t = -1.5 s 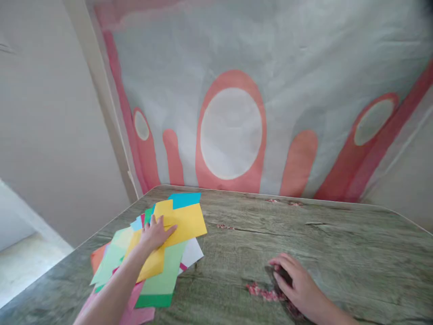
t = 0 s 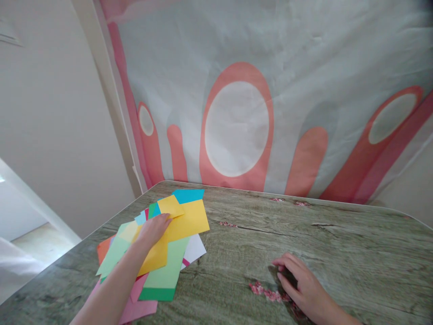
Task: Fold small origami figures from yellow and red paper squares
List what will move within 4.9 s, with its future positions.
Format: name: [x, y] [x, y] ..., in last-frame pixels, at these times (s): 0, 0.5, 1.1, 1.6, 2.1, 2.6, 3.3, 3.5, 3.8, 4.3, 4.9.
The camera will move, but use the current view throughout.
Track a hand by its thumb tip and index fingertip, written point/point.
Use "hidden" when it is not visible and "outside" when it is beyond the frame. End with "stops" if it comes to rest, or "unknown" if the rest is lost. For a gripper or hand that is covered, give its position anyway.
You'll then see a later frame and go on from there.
small yellow paper square: [161, 224] [151, 236] [150, 242] [151, 239] [266, 271] [277, 251] [276, 251] [277, 250] [281, 253] [277, 252] [276, 252]
left hand: [170, 219]/[170, 218] [164, 238]/[160, 225] [147, 269]/[156, 248] [143, 261]/[156, 253] [255, 287]/[268, 277] [261, 273]/[269, 255] [263, 274]/[269, 273] [262, 271]/[268, 272] [267, 277]/[270, 271] [263, 265]/[264, 269] [256, 254]/[257, 261]
right hand: [281, 274]/[273, 269] [281, 276]/[274, 271] [281, 276]/[273, 270] [280, 276]/[273, 270] [280, 289]/[270, 258] [288, 267]/[275, 259] [282, 275]/[272, 267] [282, 275]/[272, 269] [281, 275]/[274, 273] [291, 265]/[283, 257] [300, 251]/[294, 243]

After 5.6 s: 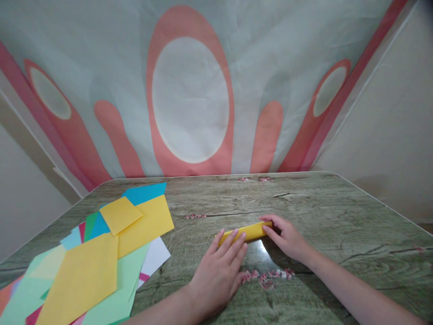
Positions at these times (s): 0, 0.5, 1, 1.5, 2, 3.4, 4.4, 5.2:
left hand: [247, 275]/[251, 248] [250, 288]/[249, 245] [251, 286]/[247, 245] unknown
right hand: [266, 227]/[260, 220] [265, 230]/[260, 226] [263, 230]/[257, 227] [263, 231]/[257, 226] [264, 231]/[258, 224] [258, 240]/[254, 231] [255, 256]/[243, 250] [278, 247]/[272, 245]

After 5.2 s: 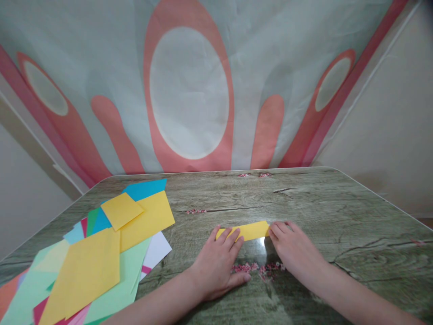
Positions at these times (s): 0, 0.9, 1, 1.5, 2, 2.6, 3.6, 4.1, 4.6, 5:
left hand: [253, 280]/[246, 241] [249, 269]/[237, 243] [242, 269]/[229, 243] [231, 269]/[222, 245] [226, 251]/[219, 247] [229, 248]/[224, 229] [232, 247]/[234, 239] stops
right hand: [277, 241]/[271, 239] [260, 250]/[249, 237] [259, 250]/[248, 236] [271, 248]/[259, 238] [271, 231]/[268, 234] [253, 241]/[249, 229] [255, 238]/[248, 227] [257, 238]/[251, 231] stops

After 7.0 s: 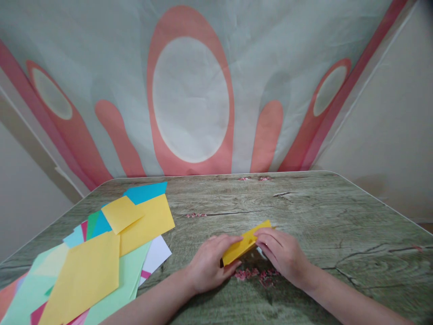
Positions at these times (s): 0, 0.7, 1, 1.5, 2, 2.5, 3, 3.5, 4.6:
small yellow paper square: [246, 243] [245, 233] [246, 238] [242, 227] [244, 225] [244, 225] [245, 229] stops
left hand: [238, 263]/[244, 241] [235, 246]/[241, 244] [236, 245]/[245, 237] [235, 243]/[243, 242] [233, 229]/[231, 211] [256, 266]/[253, 230] unknown
right hand: [261, 243]/[255, 243] [256, 238]/[243, 233] [257, 242]/[244, 238] [256, 242]/[250, 243] [254, 224]/[259, 232] [252, 224]/[256, 230] [255, 228]/[251, 219] [263, 232]/[256, 219] [259, 233]/[254, 220]

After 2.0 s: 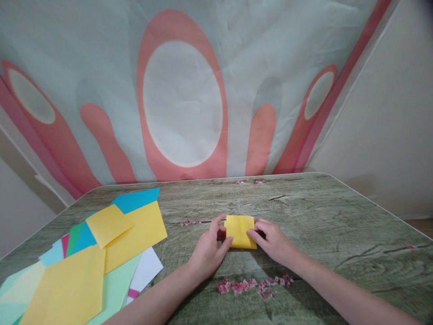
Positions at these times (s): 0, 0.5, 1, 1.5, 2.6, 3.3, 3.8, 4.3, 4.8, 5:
left hand: [230, 238]/[227, 218] [255, 278]/[250, 238] unknown
right hand: [251, 231]/[257, 240] [249, 231]/[254, 237] [252, 235]/[248, 226] [260, 239]/[253, 226] [256, 240]/[251, 226] [256, 241]/[248, 224] [255, 240]/[248, 227] [256, 243]/[253, 226] [254, 244]/[252, 222] [251, 248]/[250, 222]

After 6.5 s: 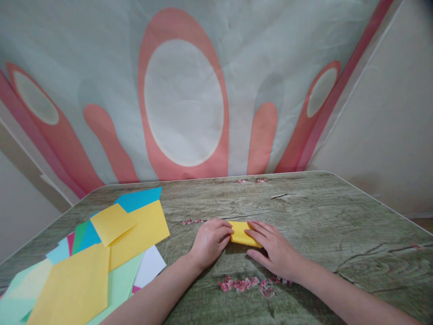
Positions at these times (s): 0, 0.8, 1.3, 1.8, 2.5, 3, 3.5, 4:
small yellow paper square: [244, 234] [251, 239] [244, 245] [242, 248] stops
left hand: [230, 236]/[235, 234] [231, 238]/[241, 226] [242, 236]/[242, 227] [244, 238]/[244, 236] stops
right hand: [251, 252]/[245, 234] [258, 227]/[256, 221] [251, 231]/[251, 231] [251, 235]/[251, 235] stops

